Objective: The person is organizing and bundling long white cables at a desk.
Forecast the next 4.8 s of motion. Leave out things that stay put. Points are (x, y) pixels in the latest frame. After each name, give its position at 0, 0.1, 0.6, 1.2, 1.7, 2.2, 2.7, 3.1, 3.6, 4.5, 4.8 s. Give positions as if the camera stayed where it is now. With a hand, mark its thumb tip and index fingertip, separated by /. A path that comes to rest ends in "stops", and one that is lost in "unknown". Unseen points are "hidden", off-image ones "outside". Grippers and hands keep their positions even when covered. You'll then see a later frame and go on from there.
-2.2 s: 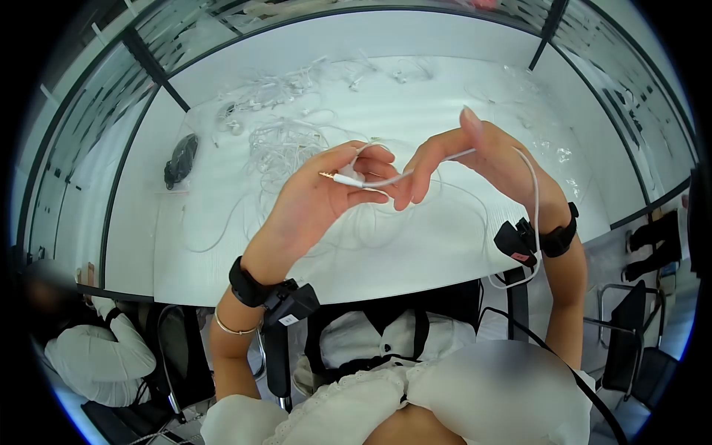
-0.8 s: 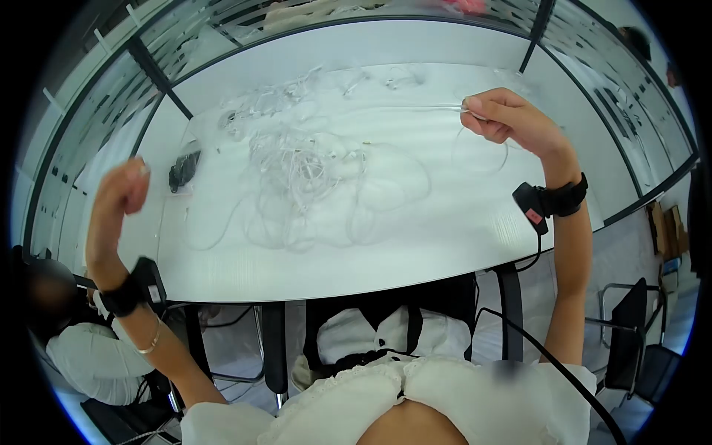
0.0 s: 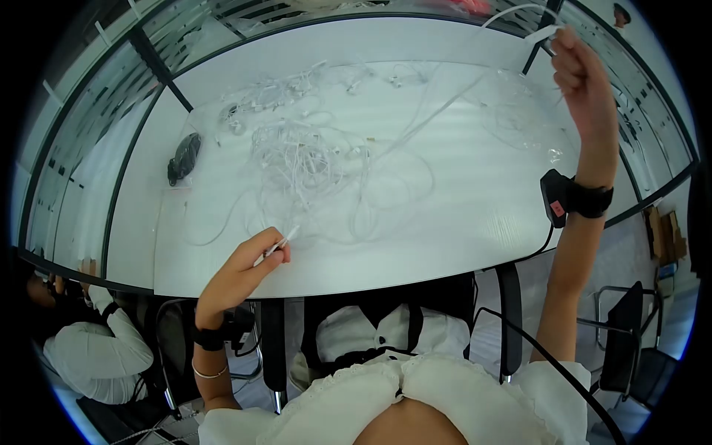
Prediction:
white earphone cable: (428, 120) (445, 120) (507, 163) (507, 143) (544, 157) (466, 130) (423, 160) (396, 143) (383, 146) (381, 10) (419, 112)
left hand: (283, 257)/(283, 259) (292, 259)/(294, 254) (316, 248)/(326, 222) (440, 196)/(444, 222) (498, 187)/(490, 218) (352, 201)/(341, 235) (242, 228)/(235, 259) (189, 173)/(191, 191) (270, 143)/(270, 180) (287, 101)/(294, 131) (400, 103)/(405, 132)
right hand: (577, 37)/(567, 51) (602, 35)/(588, 46) unknown

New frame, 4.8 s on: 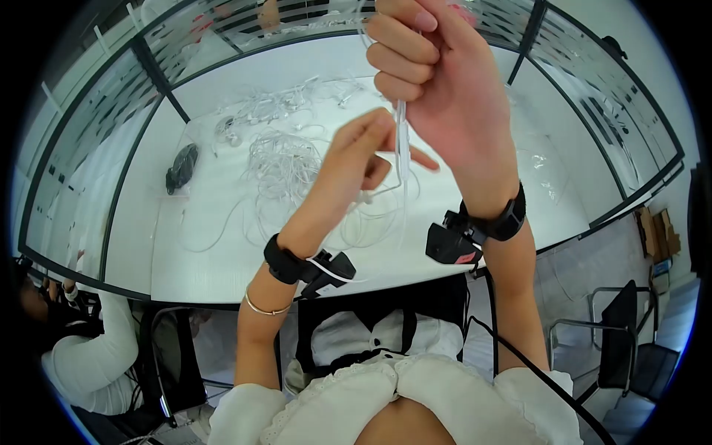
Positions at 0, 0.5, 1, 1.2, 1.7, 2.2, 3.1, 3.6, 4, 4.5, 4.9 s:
white earphone cable: (400, 122) (406, 85) (430, 137) (419, 129) (420, 112) (417, 117) (409, 136) (415, 141) (413, 145) (403, 146) (391, 223)
left hand: (385, 115)/(390, 142) (390, 100)/(397, 135) (398, 111)/(441, 176) (436, 150)/(431, 200) (397, 174)/(379, 192) (391, 165)/(382, 208) (381, 168)/(376, 208) (384, 175)/(366, 212) (353, 165)/(335, 202) (361, 180)/(350, 197) (369, 227)/(362, 229)
right hand: outside/(437, 30) outside/(475, 34) outside/(452, 43) (428, 3)/(447, 49) (487, 20)/(494, 48) (503, 36)/(490, 56) (469, 57)/(452, 79) (461, 68)/(456, 79) (476, 94)/(484, 119) (467, 123)/(455, 112) (401, 236)/(392, 245)

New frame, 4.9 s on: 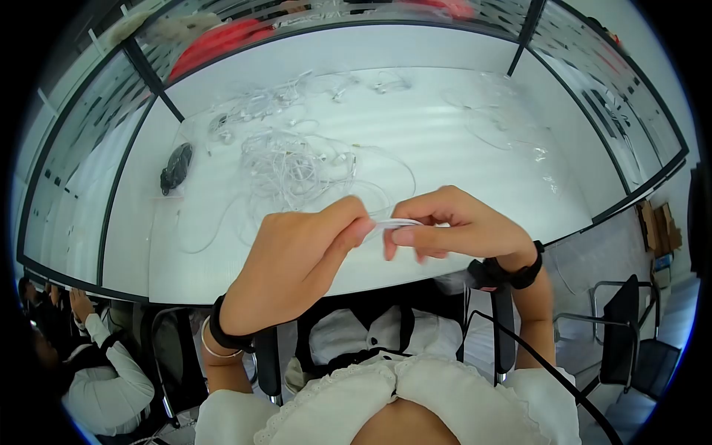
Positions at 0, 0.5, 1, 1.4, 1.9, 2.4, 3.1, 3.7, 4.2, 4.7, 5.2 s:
white earphone cable: (387, 224) (371, 223) (392, 230) (379, 228) (386, 199) (394, 170) (337, 145) (339, 199) (331, 196) (364, 200) (375, 198)
left hand: (364, 229)/(356, 231) (317, 243)/(304, 253) (335, 247)/(315, 271) (311, 242)/(293, 262) (321, 227)/(308, 258) (349, 222)/(351, 237) (329, 173)/(328, 209) (333, 168)/(346, 203) (319, 171)/(335, 181) (365, 197)/(381, 173) (386, 201)/(397, 206)
right hand: (398, 238)/(389, 247) (422, 211)/(437, 246) (465, 200)/(452, 236) (448, 207)/(452, 220) (459, 154)/(466, 184) (473, 106)/(472, 142) (397, 152)/(389, 168) (371, 223)/(364, 208) (396, 198)/(410, 216) (399, 124)/(425, 165) (353, 141)/(381, 164)

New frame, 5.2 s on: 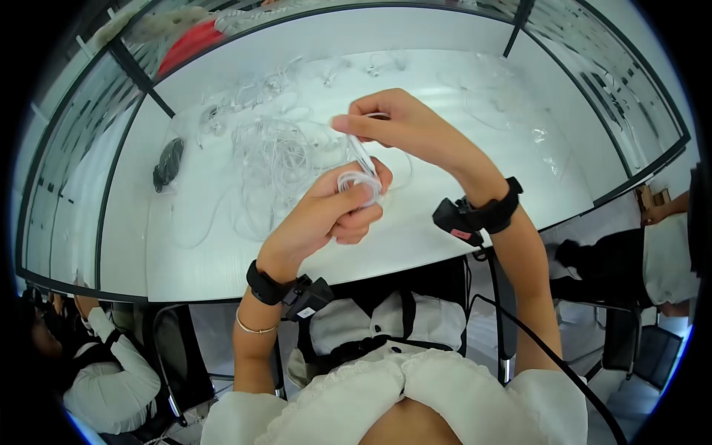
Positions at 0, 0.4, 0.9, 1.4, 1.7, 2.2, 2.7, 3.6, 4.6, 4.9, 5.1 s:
white earphone cable: (360, 180) (310, 146) (314, 138) (307, 137) (312, 132) (337, 138) (325, 130) (329, 114) (338, 108) (341, 113) (343, 112)
left hand: (371, 183)/(384, 188) (320, 135)/(331, 145) (320, 135)/(329, 140) (312, 135)/(320, 138) (316, 136)/(327, 151) (337, 139)/(354, 157) (319, 132)/(338, 147) (333, 112)/(325, 126) (335, 100)/(328, 110) (340, 106)/(333, 122) (345, 110)/(337, 126)
right hand: (334, 122)/(366, 145) (355, 123)/(358, 100) (346, 176)/(330, 138) (341, 167)/(326, 131) (332, 151)/(328, 132) (350, 149)/(353, 140) (337, 141)/(338, 137) (336, 128)/(346, 128) (342, 124)/(350, 122) (343, 129)/(354, 127) (346, 131)/(357, 130)

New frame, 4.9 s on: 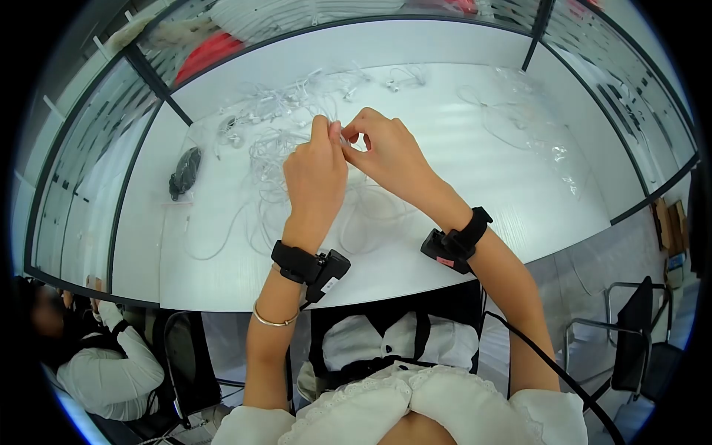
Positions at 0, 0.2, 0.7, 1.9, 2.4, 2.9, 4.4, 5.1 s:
white earphone cable: (338, 131) (340, 130) (346, 135) (346, 148) (357, 148) (383, 135) (372, 153) (385, 141)
left hand: (335, 125)/(331, 140) (341, 129)/(335, 144) (344, 123)/(326, 134) (330, 124)/(331, 154) (332, 127)/(337, 159) (387, 156)/(382, 173) (387, 160)/(390, 168) (384, 147)/(383, 183)
right hand: (340, 147)/(352, 145) (342, 149)/(354, 148) (346, 150)/(359, 149) (341, 166)/(358, 166) (359, 161)/(366, 165) (397, 100)/(389, 116) (366, 135)/(394, 160) (379, 134)/(388, 139)

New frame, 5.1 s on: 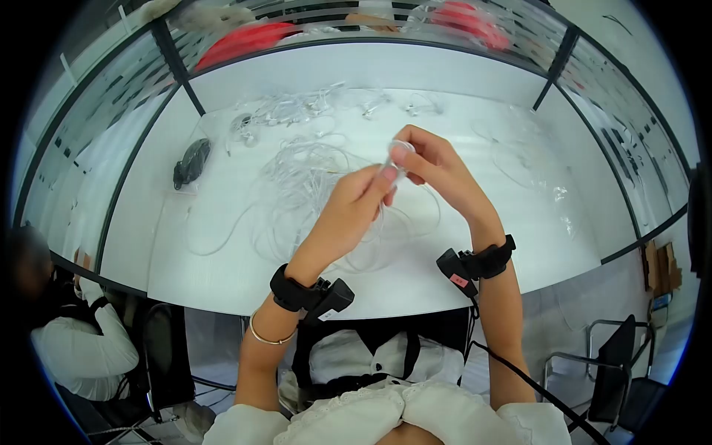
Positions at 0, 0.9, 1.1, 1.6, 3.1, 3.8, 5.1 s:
white earphone cable: (394, 161) (399, 104) stops
tangled pile of white cables: (304, 181) (304, 181) (304, 181) (332, 186) (313, 169) (282, 176) (333, 173)
left hand: (392, 167)/(385, 201) (361, 161)/(358, 138) (295, 140)/(291, 112) (324, 166)/(322, 163) (233, 137)/(230, 135) (200, 148)/(195, 141) (311, 122)/(312, 115)
right hand: (390, 154)/(396, 160) (445, 92)/(432, 95) (417, 148)/(402, 149) (382, 196)/(380, 177) (479, 108)/(478, 111) (537, 111)/(526, 124) (425, 138)/(423, 116)

